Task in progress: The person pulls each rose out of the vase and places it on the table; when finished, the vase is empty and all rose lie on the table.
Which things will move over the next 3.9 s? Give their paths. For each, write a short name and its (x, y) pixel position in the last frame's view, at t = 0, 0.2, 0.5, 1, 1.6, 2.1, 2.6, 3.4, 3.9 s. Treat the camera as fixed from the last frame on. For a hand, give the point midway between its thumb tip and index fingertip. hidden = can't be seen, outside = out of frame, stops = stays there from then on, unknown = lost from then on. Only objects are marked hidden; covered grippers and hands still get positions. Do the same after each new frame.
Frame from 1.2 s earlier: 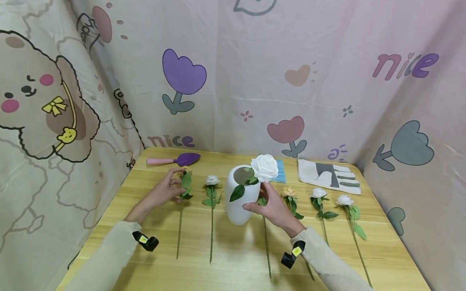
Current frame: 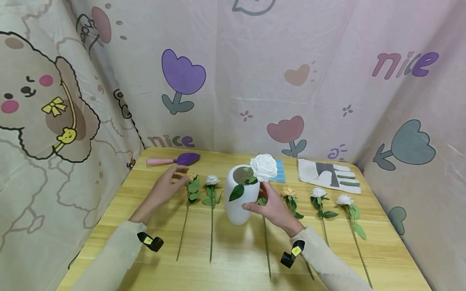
white rose: (258, 173) (258, 173) (258, 173) (261, 173) (260, 167) (233, 137) (179, 95) (159, 174) (164, 198)
left hand: (183, 174) (196, 168) (221, 176) (246, 187) (252, 175) (230, 137) (174, 90) (157, 164) (162, 190)

